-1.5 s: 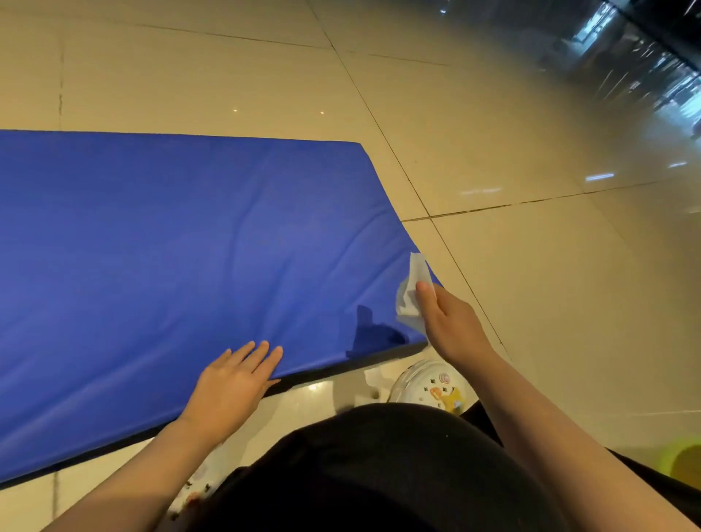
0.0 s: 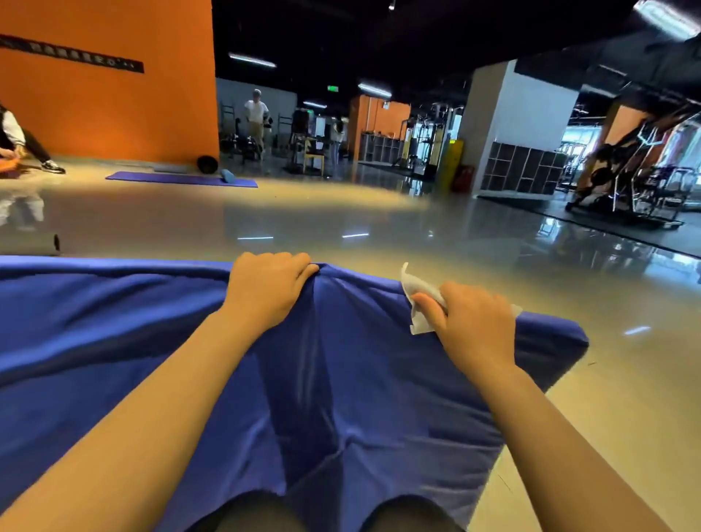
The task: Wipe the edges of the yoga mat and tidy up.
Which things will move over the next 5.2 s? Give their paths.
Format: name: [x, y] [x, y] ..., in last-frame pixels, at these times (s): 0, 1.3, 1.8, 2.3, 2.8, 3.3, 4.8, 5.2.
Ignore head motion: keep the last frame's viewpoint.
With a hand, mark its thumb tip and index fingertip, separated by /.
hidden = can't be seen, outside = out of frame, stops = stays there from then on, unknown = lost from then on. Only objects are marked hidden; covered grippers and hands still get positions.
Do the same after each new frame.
blue padded yoga mat: [290, 378] [312, 385] [317, 396] [313, 400] [325, 405] [332, 406] [302, 427] [262, 406]
white wet wipe: [425, 298] [428, 307] [533, 312] [554, 322] [567, 334] [555, 337] [439, 342] [460, 321]
left hand: [311, 260]/[294, 275] [332, 333]/[334, 288] [335, 331]/[332, 291] [327, 331]/[327, 291] [327, 333]/[327, 297] [327, 330]/[330, 293] [314, 353]/[332, 308] [267, 321]/[270, 286]
right hand: [418, 290]/[449, 313] [380, 317]/[373, 287] [490, 315]/[483, 299] [521, 334]/[526, 304] [536, 325]/[533, 302] [489, 325]/[478, 299] [342, 342]/[339, 298] [410, 320]/[417, 291]

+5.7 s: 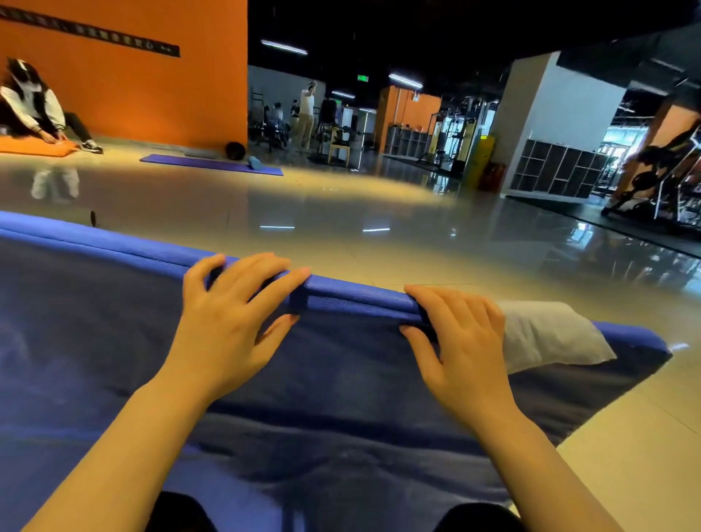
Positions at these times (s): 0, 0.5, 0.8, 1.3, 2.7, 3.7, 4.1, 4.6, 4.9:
blue padded yoga mat: [285, 395] [316, 362] [335, 360] [317, 368] [285, 387] [290, 388] [242, 367] [220, 360] [223, 374]
white wet wipe: [531, 333] [559, 289] [555, 286] [476, 287] [398, 286] [420, 271] [419, 267] [349, 265] [410, 267]
left hand: [289, 309]/[294, 265] [324, 276]/[312, 241] [339, 282]/[330, 253] [313, 290]/[285, 251] [272, 315]/[267, 250] [227, 326]/[240, 246] [155, 311]/[158, 242] [147, 311]/[151, 247] [144, 325]/[150, 255]
right hand: [409, 323]/[408, 289] [460, 277]/[467, 242] [512, 281]/[502, 261] [393, 284]/[392, 254] [324, 274]/[319, 255] [367, 275]/[363, 254] [364, 264]/[364, 247] [303, 269]/[307, 238] [368, 256]/[369, 248]

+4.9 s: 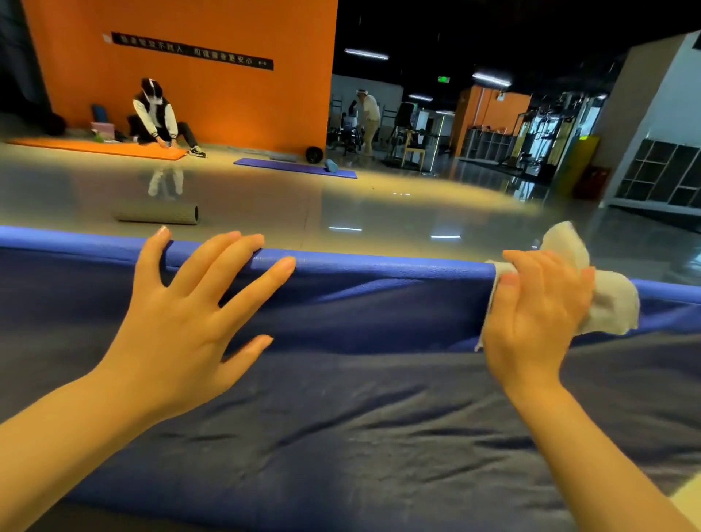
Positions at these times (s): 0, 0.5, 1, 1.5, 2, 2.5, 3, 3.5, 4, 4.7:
blue padded yoga mat: [340, 389] [371, 397] [335, 396] [372, 391] [324, 388] [376, 395] [318, 402] [346, 393] [359, 394] [350, 394]
white wet wipe: [570, 287] [572, 288] [457, 268] [603, 289] [446, 261] [600, 277] [424, 262] [481, 263] [556, 286] [472, 267]
left hand: [265, 325]/[277, 252] [269, 315]/[277, 251] [286, 307]/[282, 246] [273, 323]/[283, 250] [267, 319]/[278, 249] [269, 313]/[280, 245] [267, 321]/[277, 250] [265, 308]/[281, 243] stops
right hand: [512, 269]/[504, 259] [509, 285]/[506, 256] [355, 295]/[356, 242] [542, 301]/[560, 260] [349, 276]/[354, 240] [545, 292]/[544, 255] [360, 280]/[347, 249] [411, 300]/[421, 250] [470, 277]/[480, 251] [392, 295]/[407, 243]

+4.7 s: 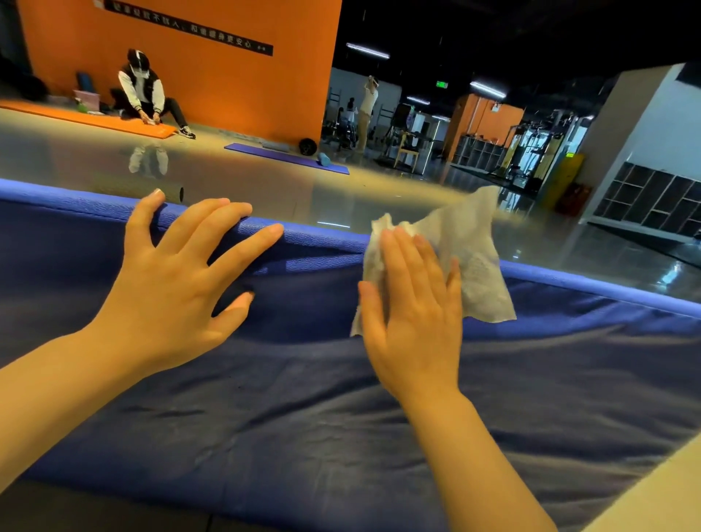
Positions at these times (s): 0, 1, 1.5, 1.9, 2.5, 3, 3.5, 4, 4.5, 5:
blue padded yoga mat: [323, 373] [272, 376] [328, 379] [334, 384] [304, 379] [327, 382] [329, 382] [355, 376] [347, 375] [346, 371]
white wet wipe: [449, 258] [393, 246] [468, 267] [471, 259] [384, 241] [475, 279] [393, 239] [545, 297] [410, 238] [503, 265]
left hand: [248, 287]/[266, 222] [244, 290]/[260, 224] [242, 290]/[263, 225] [248, 288]/[263, 223] [239, 287]/[251, 219] [274, 272]/[277, 223] [335, 290]/[349, 237] [307, 299]/[328, 232] [306, 295]/[309, 218] [291, 291]/[308, 223]
right hand: [371, 279]/[390, 230] [303, 270]/[310, 225] [456, 308]/[457, 249] [439, 276]/[447, 243] [379, 282]/[378, 234] [487, 280]/[478, 252] [366, 277]/[367, 238] [563, 286]/[557, 269] [376, 285]/[372, 244] [504, 272]/[506, 245]

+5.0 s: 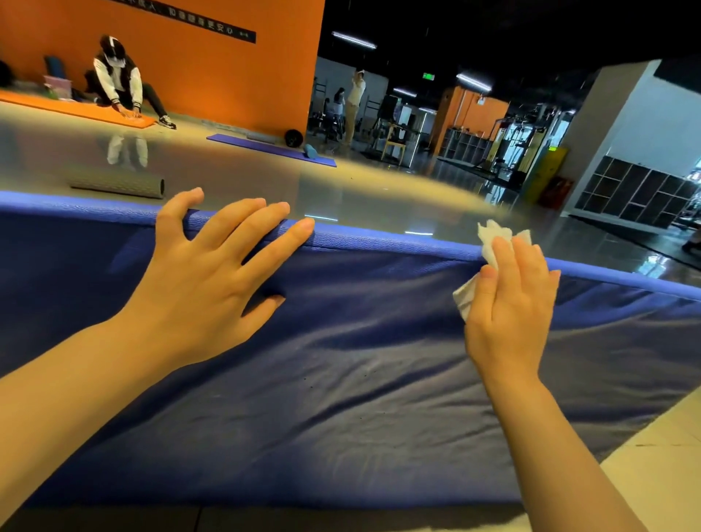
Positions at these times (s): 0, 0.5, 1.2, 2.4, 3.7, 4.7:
blue padded yoga mat: [334, 367] [331, 372] [342, 372] [326, 367] [349, 368] [341, 368]
white wet wipe: [491, 258] [417, 254] [450, 264] [400, 236] [542, 270] [495, 257]
right hand: [491, 264]/[494, 237] [425, 261]/[426, 227] [462, 267]/[461, 238] [357, 269]/[354, 223] [499, 269]/[500, 241] [458, 260]/[459, 237]

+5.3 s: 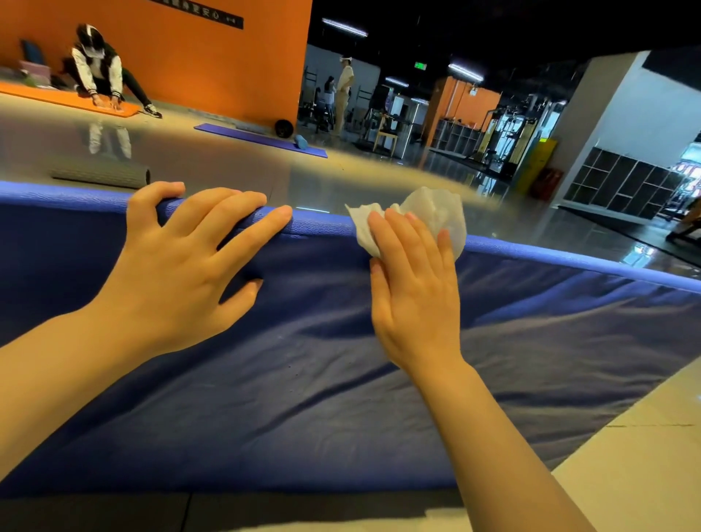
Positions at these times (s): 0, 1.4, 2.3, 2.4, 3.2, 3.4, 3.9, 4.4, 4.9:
blue padded yoga mat: [318, 356] [287, 362] [385, 355] [390, 358] [324, 350] [305, 353] [303, 345] [287, 338] [277, 337]
white wet wipe: [414, 223] [391, 256] [558, 271] [558, 263] [517, 257] [433, 251] [489, 247] [345, 232] [390, 225]
left hand: [253, 267]/[271, 200] [256, 268]/[268, 199] [379, 253]/[399, 239] [386, 272]/[401, 236] [217, 267]/[204, 192] [217, 267]/[203, 197] [211, 277]/[209, 199] [217, 255]/[210, 186] [213, 251]/[208, 187]
right hand: [380, 258]/[378, 213] [300, 244]/[300, 205] [509, 249]/[492, 248] [508, 252]/[485, 245] [478, 240]/[467, 233] [364, 240]/[357, 220] [441, 248]/[449, 232] [298, 235]/[296, 200] [356, 219]/[355, 212]

